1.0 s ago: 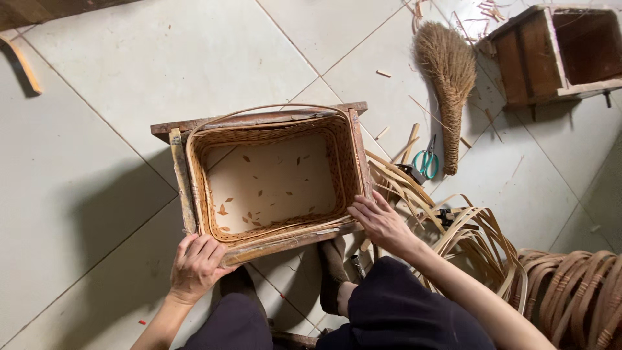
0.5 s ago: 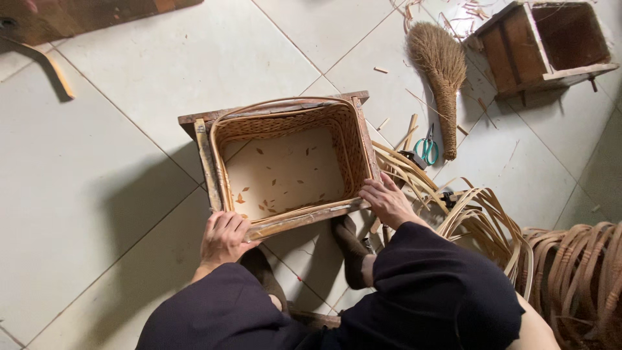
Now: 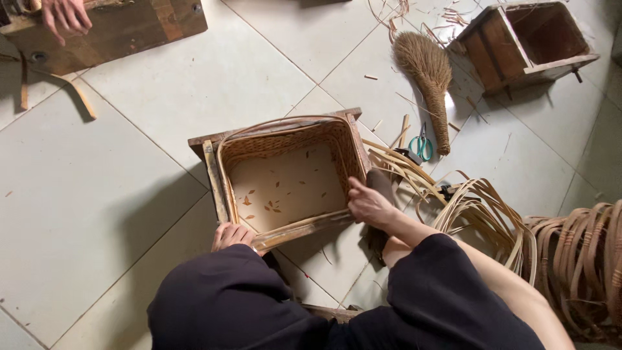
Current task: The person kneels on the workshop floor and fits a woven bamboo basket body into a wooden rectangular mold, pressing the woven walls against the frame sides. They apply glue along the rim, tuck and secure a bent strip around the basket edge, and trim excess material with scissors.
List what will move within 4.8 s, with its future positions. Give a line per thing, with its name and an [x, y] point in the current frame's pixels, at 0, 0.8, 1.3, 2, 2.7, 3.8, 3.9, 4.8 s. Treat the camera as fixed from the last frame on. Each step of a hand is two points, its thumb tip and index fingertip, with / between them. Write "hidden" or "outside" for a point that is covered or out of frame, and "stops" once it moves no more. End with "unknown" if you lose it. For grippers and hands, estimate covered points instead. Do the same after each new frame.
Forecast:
bent bamboo rim strip: [285, 118] [285, 118] [282, 121] [289, 137] [287, 163] [294, 158] [294, 158] [290, 167]
left hand: [266, 250]/[253, 231] [273, 259]/[257, 242] [259, 257]/[256, 246] [267, 257]/[252, 249] [225, 188]/[205, 193] [295, 159]/[299, 153] [294, 159]/[298, 153] [296, 166]/[295, 167]
right hand: [361, 209]/[365, 204] [241, 200]/[247, 184] [231, 202]/[236, 199] [289, 142]/[282, 138] [297, 174]/[291, 166] [362, 180]/[370, 167] [365, 179]/[371, 167] [361, 172]/[363, 171]

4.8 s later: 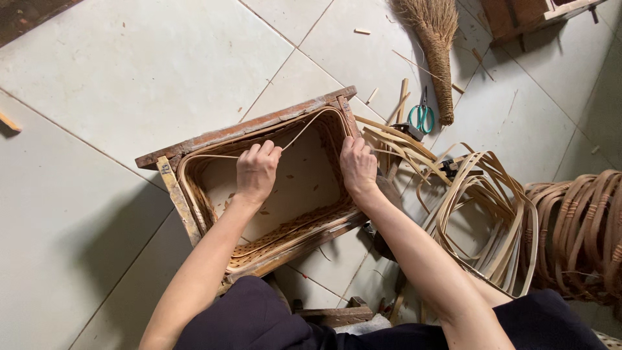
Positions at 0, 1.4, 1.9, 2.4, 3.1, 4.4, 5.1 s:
bent bamboo rim strip: [270, 155] [269, 153] [269, 152] [268, 154] [264, 146] [264, 141] [267, 136]
left hand: [277, 153]/[276, 154] [294, 146]/[262, 108] [292, 146]/[261, 114] [291, 149]/[261, 117] [286, 144]/[262, 120] [309, 254]/[300, 218] [298, 239]/[301, 222]
right hand: [352, 148]/[354, 147] [289, 253]/[288, 244] [278, 246]/[284, 235] [274, 240]/[280, 230] [277, 245]/[281, 235] [190, 222]/[210, 216] [199, 212]/[211, 206]

